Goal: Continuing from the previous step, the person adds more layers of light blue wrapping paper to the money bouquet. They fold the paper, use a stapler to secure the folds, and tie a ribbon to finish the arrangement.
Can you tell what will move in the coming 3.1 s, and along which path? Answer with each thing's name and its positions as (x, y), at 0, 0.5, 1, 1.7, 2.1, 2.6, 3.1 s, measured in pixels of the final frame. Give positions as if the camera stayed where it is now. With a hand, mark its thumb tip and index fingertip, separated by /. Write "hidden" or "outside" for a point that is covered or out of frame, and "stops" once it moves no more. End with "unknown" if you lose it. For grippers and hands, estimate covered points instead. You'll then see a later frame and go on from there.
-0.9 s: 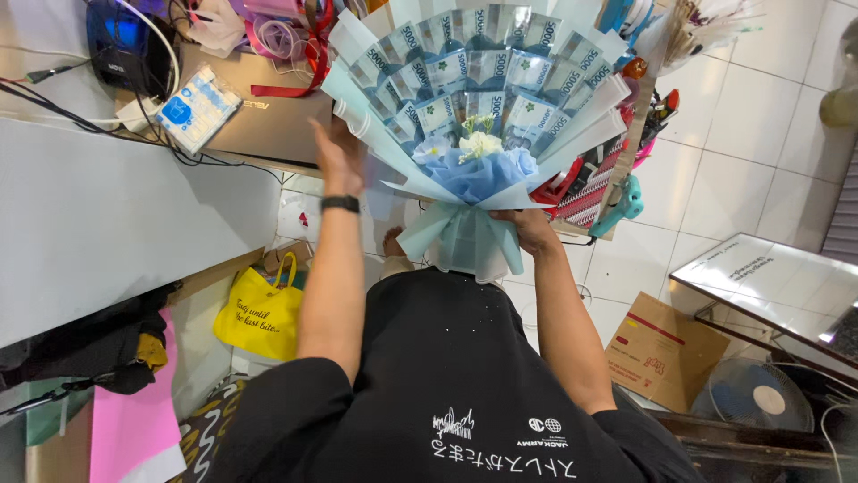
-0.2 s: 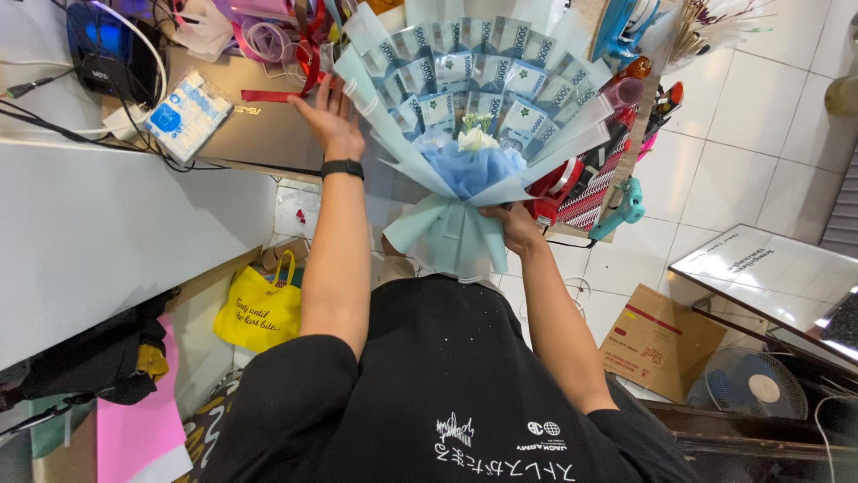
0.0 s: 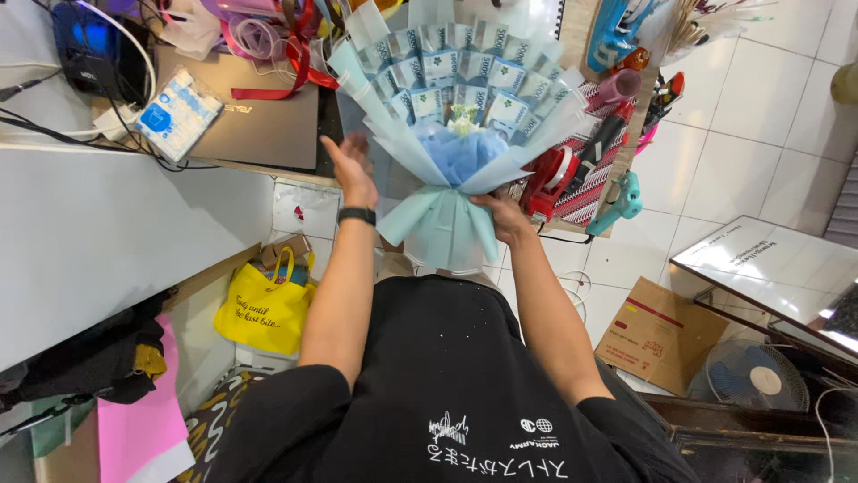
light blue money bouquet: (460, 129) (469, 125) stops
left hand: (322, 137)/(353, 131) (429, 180)/(428, 176) (469, 210)/(462, 194) (463, 204)/(463, 187) (468, 197)/(466, 186) (464, 200)/(468, 184) (460, 202)/(466, 188)
right hand: (465, 198)/(470, 180) (514, 199)/(518, 188) (486, 210)/(484, 197) (480, 208)/(467, 192) (479, 207)/(468, 190) (481, 211)/(470, 188) (480, 215)/(469, 190)

